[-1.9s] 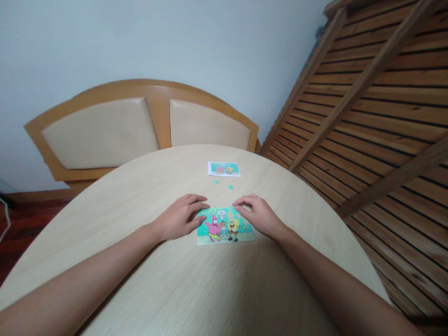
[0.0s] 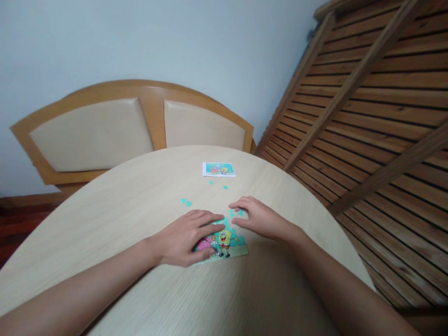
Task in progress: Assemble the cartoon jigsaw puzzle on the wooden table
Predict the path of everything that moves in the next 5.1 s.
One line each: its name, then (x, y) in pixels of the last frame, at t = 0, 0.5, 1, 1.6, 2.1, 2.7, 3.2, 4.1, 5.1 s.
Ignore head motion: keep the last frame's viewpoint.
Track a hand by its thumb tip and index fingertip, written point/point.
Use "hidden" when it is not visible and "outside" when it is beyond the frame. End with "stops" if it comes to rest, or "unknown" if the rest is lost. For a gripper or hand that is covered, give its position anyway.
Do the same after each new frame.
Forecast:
left hand: (213, 253)/(227, 230) (213, 260)/(229, 229) (213, 260)/(230, 230) (213, 261)/(228, 229) (214, 261)/(228, 229) (214, 261)/(229, 229) (215, 258)/(228, 229) (184, 201)/(188, 198) (185, 202)/(190, 199)
right hand: (232, 221)/(228, 209) (232, 222)/(230, 215) (231, 223)/(229, 216) (231, 223)/(230, 217) (232, 224)/(230, 217) (232, 223)/(229, 217) (230, 223)/(230, 220) (229, 245)/(221, 209) (208, 192)/(208, 183)

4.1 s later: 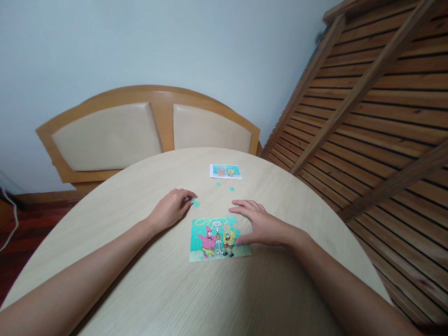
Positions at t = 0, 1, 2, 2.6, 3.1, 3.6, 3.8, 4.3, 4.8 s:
small turquoise puzzle piece: (218, 185) hidden (238, 210) (239, 210) (239, 211) (235, 212) (226, 217) (223, 220) (221, 222)
left hand: (191, 202)/(196, 199) (193, 203)/(198, 200) (214, 240)/(221, 233) (215, 239)/(221, 234) (215, 240)/(221, 234) (214, 239)/(221, 233) (212, 235)/(220, 234) (209, 229)/(218, 234) (210, 230)/(217, 235)
right hand: (236, 247)/(228, 211) (215, 193)/(215, 185) (241, 210)/(236, 206) (241, 213)/(238, 208) (240, 215)/(239, 209) (237, 214)/(232, 212) (231, 216)/(226, 215) (229, 220)/(222, 219) (227, 222)/(221, 224)

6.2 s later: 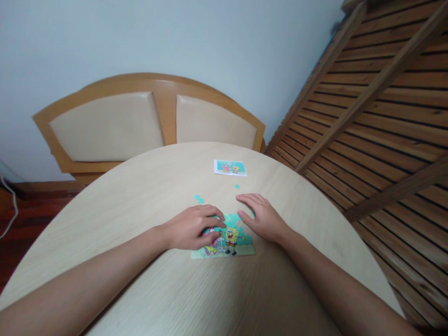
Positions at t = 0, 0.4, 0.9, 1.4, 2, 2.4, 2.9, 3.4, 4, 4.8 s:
small turquoise puzzle piece: (237, 186) (238, 186) (243, 207) (245, 213) (246, 214) (246, 214) (246, 214) (246, 214) (245, 216) (242, 218)
small turquoise puzzle piece: (197, 197) (197, 197) (197, 197) (197, 197) (197, 197) (199, 200) (202, 204) (211, 203) (219, 201) (218, 202)
small turquoise puzzle piece: (201, 201) (201, 201) (201, 201) (201, 201) (201, 201) (200, 201) (205, 206) (211, 209) hidden hidden
left hand: (218, 236)/(227, 231) (219, 237)/(227, 230) (218, 233)/(226, 231) (217, 232)/(225, 231) (217, 227)/(225, 229) (198, 201)/(202, 197) (204, 206)/(206, 204) (207, 205)/(212, 203) (210, 219)/(223, 212) (213, 234)/(219, 228)
right hand: (239, 211)/(235, 199) (237, 208)/(234, 189) (249, 216)/(240, 212) (248, 215)/(243, 213) (249, 217)/(248, 210) (249, 217)/(247, 210) (249, 216)/(246, 209) (246, 216)/(243, 209) (228, 229)/(220, 211) (248, 217)/(238, 215)

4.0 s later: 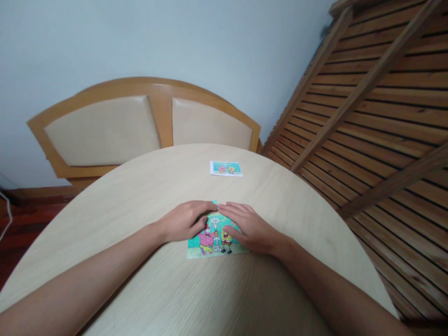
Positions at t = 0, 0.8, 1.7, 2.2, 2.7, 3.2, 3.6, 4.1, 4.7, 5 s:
small turquoise puzzle piece: (241, 215) (238, 218) (237, 219) (233, 220) (229, 219) hidden hidden hidden hidden hidden
small turquoise puzzle piece: (215, 202) (214, 202) (214, 202) (214, 202) (214, 202) (214, 202) (214, 202) (214, 202) (229, 209) (236, 213)
left hand: (206, 219)/(220, 212) (210, 234)/(215, 228) stops
right hand: (224, 228)/(217, 211) (244, 216)/(235, 215) (239, 221)/(236, 217) (235, 222)/(232, 219) (232, 217)/(229, 218) (236, 214)/(229, 217) (236, 218)/(220, 205) (233, 221)/(216, 203) (244, 213)/(231, 208) (241, 216)/(233, 216)

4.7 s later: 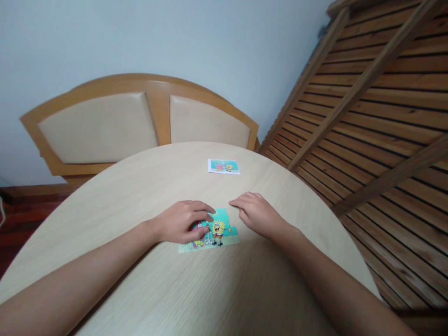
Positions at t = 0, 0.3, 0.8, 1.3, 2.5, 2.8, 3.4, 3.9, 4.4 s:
small turquoise puzzle piece: (226, 206) (233, 209) (235, 212) (233, 210) (232, 211) (232, 211) (248, 204) stops
right hand: (241, 209)/(228, 205) (238, 212)/(229, 213) (236, 214)/(235, 212) (236, 211)/(232, 209) (233, 213)/(232, 210) (232, 212)/(231, 210) (252, 199)/(249, 200) (248, 204)/(246, 201) (247, 204)/(247, 201)

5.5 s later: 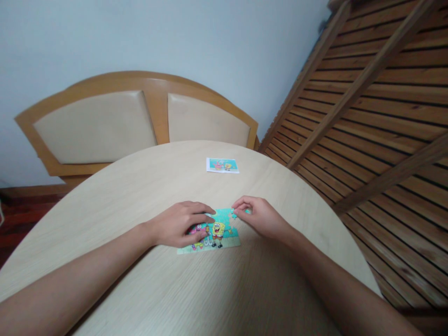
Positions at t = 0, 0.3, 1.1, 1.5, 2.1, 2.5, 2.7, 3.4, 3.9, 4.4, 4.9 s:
small turquoise puzzle piece: (246, 212) (246, 212) (246, 212) (246, 211) (246, 210) (245, 211) (242, 211) (231, 216) (231, 216) (231, 216) hidden
right hand: (235, 211)/(232, 211) (233, 213)/(230, 212) (235, 216)/(230, 214) (233, 219)/(230, 217) (246, 210)/(249, 209) (246, 214)/(246, 210) (244, 214)/(239, 210) (231, 216)/(231, 216) (232, 217)/(232, 218) (233, 217)/(232, 218) (219, 243)/(217, 206)

